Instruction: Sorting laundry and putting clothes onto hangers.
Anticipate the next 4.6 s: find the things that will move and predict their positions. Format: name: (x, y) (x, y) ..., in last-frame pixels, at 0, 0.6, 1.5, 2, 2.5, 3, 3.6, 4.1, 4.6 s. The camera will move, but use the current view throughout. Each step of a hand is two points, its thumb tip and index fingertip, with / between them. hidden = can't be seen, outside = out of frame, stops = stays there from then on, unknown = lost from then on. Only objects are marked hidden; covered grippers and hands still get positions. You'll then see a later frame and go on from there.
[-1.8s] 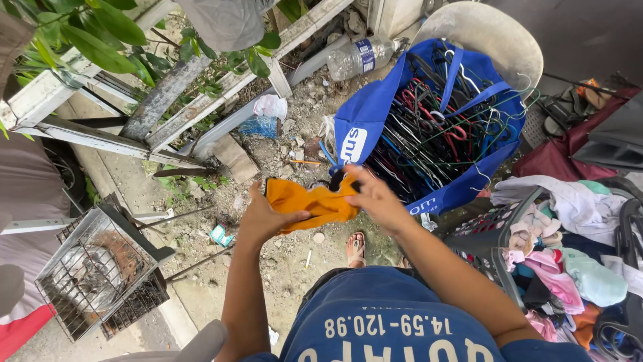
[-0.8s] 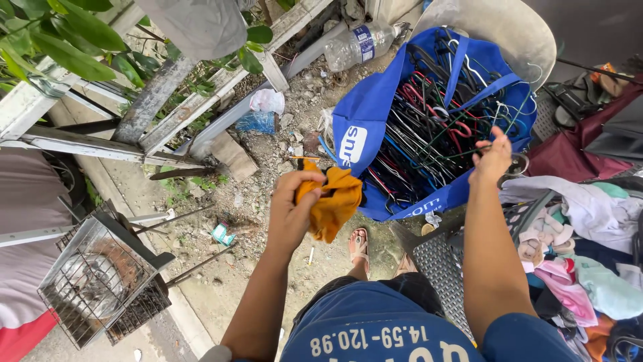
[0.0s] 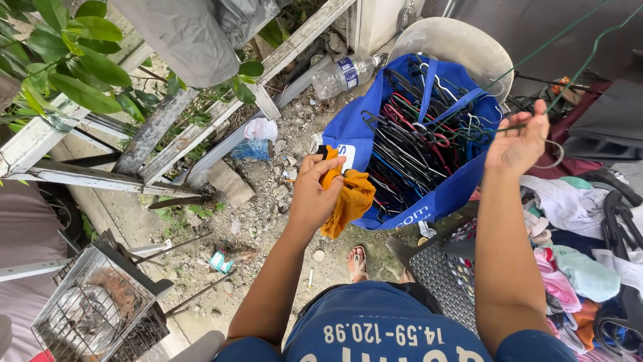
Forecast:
orange, white and black jersey: (349, 198) (341, 200) (330, 180) (359, 186) (383, 181) (383, 186) (360, 170) (347, 180) (364, 177)
green wire hanger: (558, 70) (479, 67) (404, 183) (400, 184) (440, 170) (415, 154) (427, 158) (421, 162) (378, 156)
left hand: (340, 180)/(343, 160) (328, 188)/(328, 167) (315, 162)/(314, 124) (361, 160)/(365, 129) (362, 161)/(363, 133) (407, 130)/(398, 124) (362, 118)/(350, 129) (350, 130)/(335, 132) (315, 143)/(315, 138)
right hand: (545, 117)/(545, 105) (472, 85)/(464, 81) (472, 177)/(461, 169) (410, 174)/(402, 167) (445, 157)/(438, 152) (423, 147)/(418, 144) (412, 164)/(412, 160) (365, 165)/(361, 152) (417, 159)/(411, 149)

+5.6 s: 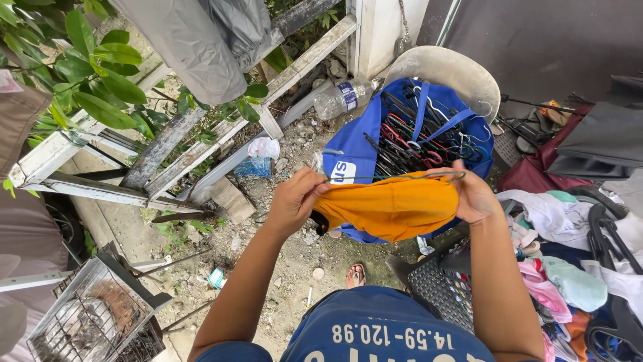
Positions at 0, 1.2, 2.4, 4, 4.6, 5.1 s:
orange, white and black jersey: (390, 208) (388, 200) (430, 191) outside outside outside
green wire hanger: (387, 179) (384, 165) (429, 149) hidden outside hidden
left hand: (326, 186)/(327, 182) (342, 181)/(342, 178) (379, 129)/(376, 128) outside outside unknown
right hand: (454, 162)/(429, 175) (431, 175)/(429, 155) (480, 164)/(482, 159) outside outside outside

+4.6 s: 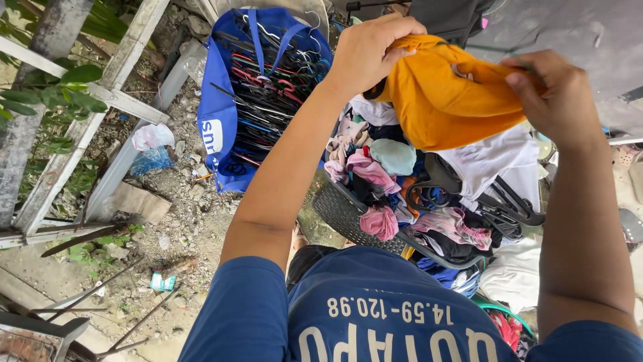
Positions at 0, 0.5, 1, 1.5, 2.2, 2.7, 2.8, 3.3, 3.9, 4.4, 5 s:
orange, white and black jersey: (452, 96) (535, 40) (583, 85) (483, 143) (491, 138) (489, 138) (491, 138) (504, 146) (500, 147) (638, 62) (611, 76)
bunch of pale clothes on black hangers: (492, 166) (492, 166) (492, 166) (492, 166) (454, 164) (448, 157) (449, 156) (457, 165) (452, 161) (573, 118) (561, 130)
right hand: (510, 80)/(508, 67) (584, 32)/(581, 32) (565, 178)/(554, 172) (456, 211)/(463, 184) (470, 206)/(484, 177) (467, 199)/(480, 182) (461, 198)/(478, 181) (475, 210)/(492, 190) (466, 194)/(483, 178) (601, 146)/(637, 134) (580, 156)/(606, 136)

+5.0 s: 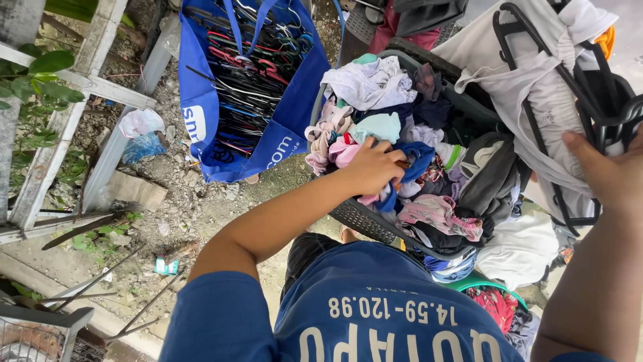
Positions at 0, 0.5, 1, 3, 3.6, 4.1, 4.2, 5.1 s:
orange, white and black jersey: (603, 42) (588, 49) (594, 36) (469, 137) stops
bunch of pale clothes on black hangers: (548, 106) (547, 100) (560, 94) (372, 112) stops
white tank top with green trim: (440, 149) (434, 132) (478, 73) (353, 55) (201, 236) (216, 217) (204, 208) (198, 187)
left hand: (392, 185)/(396, 180) (455, 154)/(461, 138) (429, 98)/(431, 62) (202, 79)/(214, 38) (171, 226)/(178, 212) (169, 247)/(161, 239) (177, 258)/(159, 237) (164, 217)/(153, 208)
right hand: (566, 135)/(595, 111) (560, 141)/(589, 130) (560, 137)/(595, 128) outside (275, 192)/(266, 188) (286, 157)/(293, 153) (265, 151)/(264, 153) (243, 122)/(251, 108)

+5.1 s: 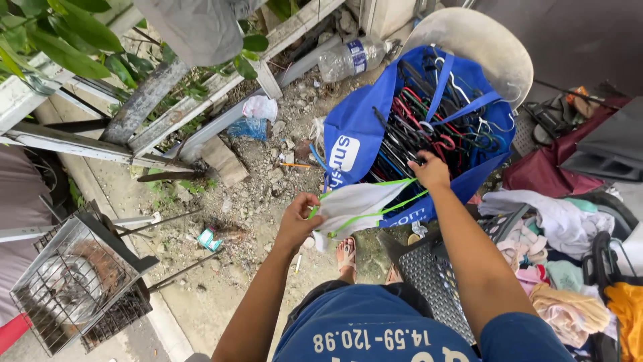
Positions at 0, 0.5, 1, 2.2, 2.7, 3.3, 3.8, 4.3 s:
white tank top with green trim: (360, 206) (375, 193) (361, 188) (377, 164) (376, 158) (360, 190) (386, 192) (392, 197)
black plastic hanger: (402, 141) (447, 80) (451, 76) (470, 35) (493, 14) (437, 125) (403, 134) (419, 123)
left hand: (323, 219)/(318, 206) (330, 207)/(324, 193) (313, 188)/(312, 185) (283, 126)/(275, 118) (272, 106)/(264, 65) (327, 122)/(283, 14) (341, 142)/(352, 112) (343, 126)/(335, 105)
right hand: (411, 163)/(423, 153) (470, 119)/(464, 128) (458, 122)/(449, 126) (631, 30)/(595, 69) (635, 6)/(592, 39) (556, 67)/(537, 95) (469, 86)/(480, 97) (493, 144)/(487, 136)

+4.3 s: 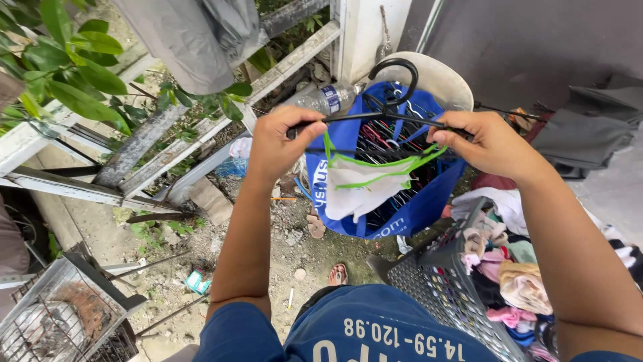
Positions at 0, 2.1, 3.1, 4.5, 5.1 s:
white tank top with green trim: (367, 184) outside hidden outside outside
black plastic hanger: (382, 123) outside hidden outside outside
navy garment: hidden hidden hidden (514, 247) (558, 230)
left hand: (322, 127)/(315, 111) outside (570, 214)/(571, 198) (559, 295)/(538, 260) (566, 282)/(530, 240)

